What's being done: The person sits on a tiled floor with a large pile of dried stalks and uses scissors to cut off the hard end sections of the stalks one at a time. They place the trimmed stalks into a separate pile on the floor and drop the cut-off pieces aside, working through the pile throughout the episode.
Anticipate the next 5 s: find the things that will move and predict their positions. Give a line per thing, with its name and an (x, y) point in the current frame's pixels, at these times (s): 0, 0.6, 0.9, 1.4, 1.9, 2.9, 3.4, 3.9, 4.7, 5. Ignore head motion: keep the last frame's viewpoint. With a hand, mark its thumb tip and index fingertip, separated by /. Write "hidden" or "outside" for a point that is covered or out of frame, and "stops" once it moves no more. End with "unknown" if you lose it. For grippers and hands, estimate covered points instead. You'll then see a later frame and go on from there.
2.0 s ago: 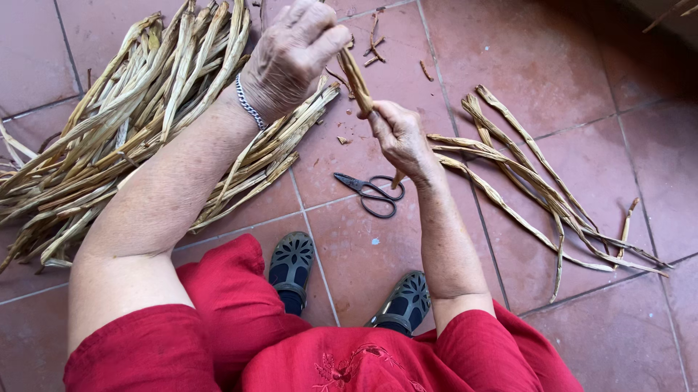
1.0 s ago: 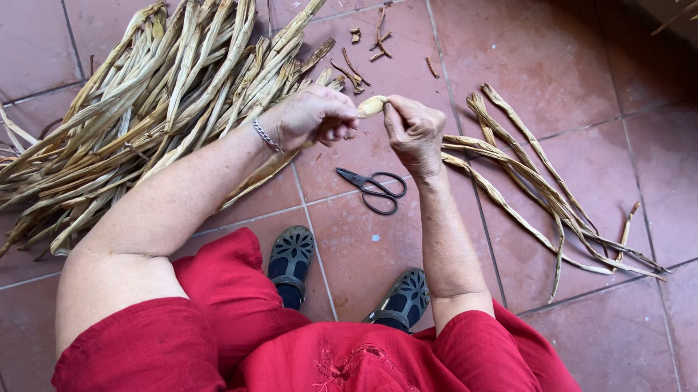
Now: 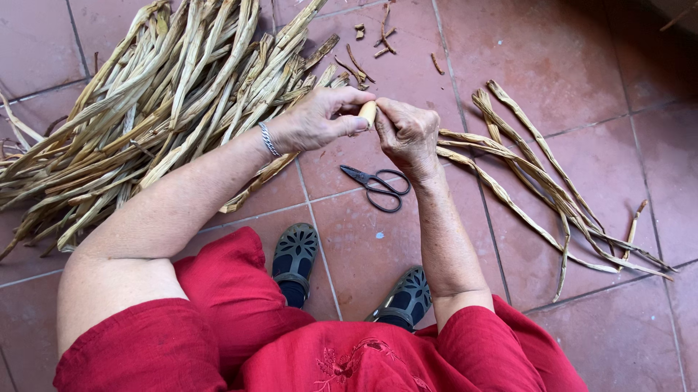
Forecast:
black metal scissors: (373, 184) (373, 184) (373, 184) (373, 184) (373, 184) (373, 184) (373, 184) (373, 184) (373, 163) (384, 113)
twisted golden dried stalk: (369, 111) (361, 111) (364, 103) (364, 95) (417, 170) (328, 185) (332, 165) (311, 155) (306, 157) (308, 160)
wide tan dried stalk: hidden hidden hidden hidden (317, 104) (324, 110) (343, 106) (337, 98) (337, 88) (340, 89)
left hand: (365, 122)/(376, 102) (358, 107)/(360, 104) (323, 96)/(328, 90) (300, 112)/(297, 119) (293, 224)/(280, 241) (309, 138)/(307, 127) (351, 119)/(351, 113) (346, 116)/(347, 110) (336, 92)/(342, 91) (337, 92)/(344, 100)
right hand: (376, 107)/(375, 101) (364, 109)/(362, 103) (407, 120)/(414, 98) (479, 83)/(474, 78) (608, 98)/(578, 104) (365, 112)/(354, 111) (363, 103)/(358, 92) (370, 123)/(355, 125) (368, 165)/(379, 148) (388, 122)/(376, 107)

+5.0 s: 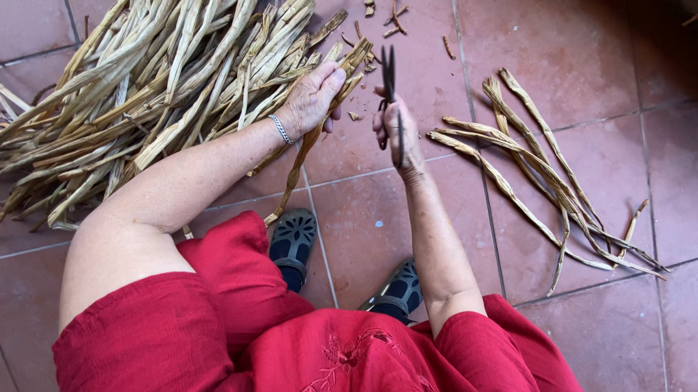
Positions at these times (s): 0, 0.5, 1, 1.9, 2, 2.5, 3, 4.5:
black metal scissors: (390, 98) (375, 107) (374, 108) (378, 107) (378, 103) (384, 106) (483, 91) (575, 133)
twisted golden dried stalk: (309, 144) (317, 148) (318, 150) (319, 156) (319, 155) (326, 149) (361, 128) (376, 109)
wide tan dried stalk: (346, 70) (353, 78) (354, 79) (354, 101) (351, 104) (358, 104) (381, 97) (410, 134)
left hand: (342, 73)/(349, 82) (350, 81)/(360, 92) (349, 82)/(359, 97) (349, 98)/(354, 111) (345, 100)/(350, 110) (343, 113)/(360, 95) (347, 112)/(352, 106) outside
right hand: (393, 108)/(381, 91) (374, 112)/(369, 87) (368, 110)/(360, 105) (389, 93)/(368, 119) (385, 96)/(369, 105) (358, 106)/(373, 92) (459, 79)/(469, 76) (561, 120)/(563, 119)

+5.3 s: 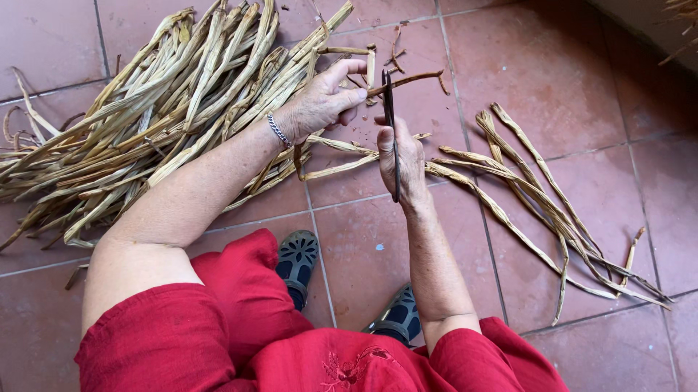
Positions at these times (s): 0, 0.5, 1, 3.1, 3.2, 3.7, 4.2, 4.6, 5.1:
black metal scissors: (390, 125) (402, 127) (370, 129) (691, 281) (671, 309) (644, 345) (540, 174) (391, 164) (375, 160)
twisted golden dried stalk: (322, 172) (312, 163) (313, 166) (617, 157) (599, 205) (554, 199) (535, 177) stops
wide tan dried stalk: (333, 144) (325, 132) (322, 135) (516, 143) (539, 147) (529, 196) (528, 189) (527, 180) (527, 180)
long greenish dried stalk: hidden hidden hidden (328, 122) (328, 122) (328, 122) (319, 87) (270, 83) (128, 106)
left hand: (365, 95)/(370, 75) (332, 33)/(343, 10) (324, 60)/(346, 37) (322, 98)/(324, 97) (319, 99)/(321, 97) (295, 90)/(295, 87) (314, 101)/(310, 95) (278, 94)/(276, 97) (149, 160)/(128, 142)
right hand: (384, 127)/(381, 118) (404, 116)/(386, 121) (392, 116)/(340, 120) outside outside/(697, 295) (684, 332)/(666, 332) (540, 160)/(534, 165) (408, 147)/(379, 159) (377, 143)/(366, 156)

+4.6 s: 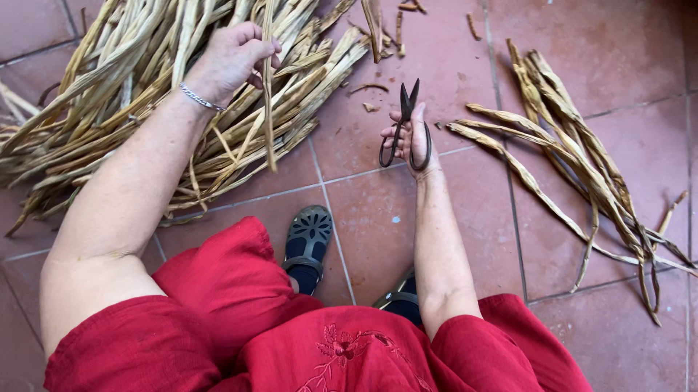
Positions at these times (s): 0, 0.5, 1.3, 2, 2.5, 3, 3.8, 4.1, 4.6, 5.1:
black metal scissors: (406, 122) (388, 117) (377, 143) (355, 129) (410, 116) (329, 135) (348, 195) (343, 167) (351, 131) (365, 109)
long greenish dried stalk: (267, 60) (103, 76) (96, 73) stops
thin pale dried stalk: hidden (195, 118) (195, 118) (195, 118) (195, 118) (173, 130) (146, 150) (149, 129) (207, 65) (293, 152)
left hand: (275, 46)/(274, 50) (142, 129)/(117, 109) (334, 71)/(336, 66) (319, 102)/(318, 99) (336, 157)/(337, 128) (189, 125)/(174, 155) (124, 100)/(108, 105) (148, 38)/(149, 38) (235, 50)/(233, 56) (326, 131)/(332, 132)
right hand: (425, 103)/(392, 115) (391, 99)/(377, 112) (385, 125)/(365, 134) (359, 114)/(342, 128) (407, 92)/(396, 104) (328, 142)/(327, 122) (359, 209)/(351, 196) (339, 185)/(343, 167) (333, 136)/(335, 127) (340, 115)/(351, 99)

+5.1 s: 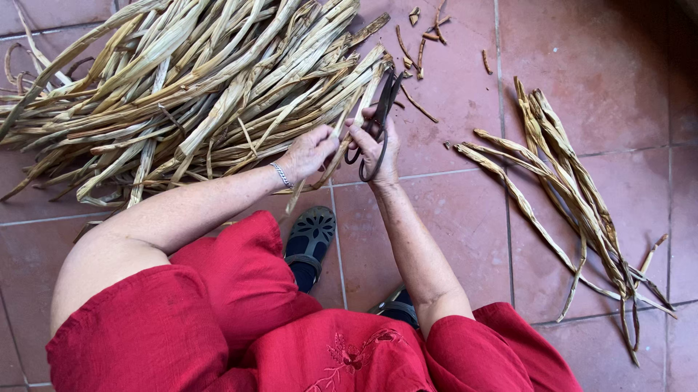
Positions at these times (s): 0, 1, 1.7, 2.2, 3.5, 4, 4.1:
black metal scissors: (377, 124) (354, 146) (373, 137) (378, 127) (395, 125) (397, 122) (413, 120)
thin pale dried stalk: (336, 131) (287, 139) (295, 137) (311, 139) (325, 143) (367, 117) (375, 117)
left hand: (337, 141)/(342, 143) (315, 87)/(317, 93) (349, 94)/(347, 90) (360, 106)/(360, 104) (360, 108)/(359, 127) (364, 130)/(368, 111) (360, 128)/(364, 109)
right hand: (353, 127)/(365, 113) (334, 145)/(342, 138) (374, 126)/(363, 125) (376, 120)/(369, 117) (382, 112)/(378, 123) (384, 113)/(383, 115) (398, 108)/(397, 109)

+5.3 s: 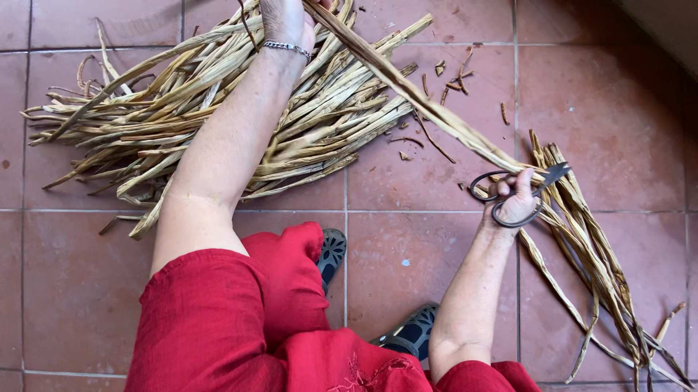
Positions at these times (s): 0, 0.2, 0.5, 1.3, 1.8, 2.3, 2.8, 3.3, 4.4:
black metal scissors: (523, 191) (481, 190) (461, 164) (418, 149) (414, 152) (436, 154) (482, 148) (435, 156) (407, 137)
thin pale dried stalk: (409, 93) (385, 136) (344, 143) (366, 119) (367, 120) (364, 123) (369, 124) (362, 98) (389, 120)
right hand: (530, 170)/(521, 174) (473, 171)/(473, 180) (452, 159)/(457, 153) (414, 152)/(409, 134) (408, 156)/(405, 134) (446, 153)/(421, 142) (484, 141)/(475, 131) (462, 145)/(415, 142) (385, 134)/(389, 131)

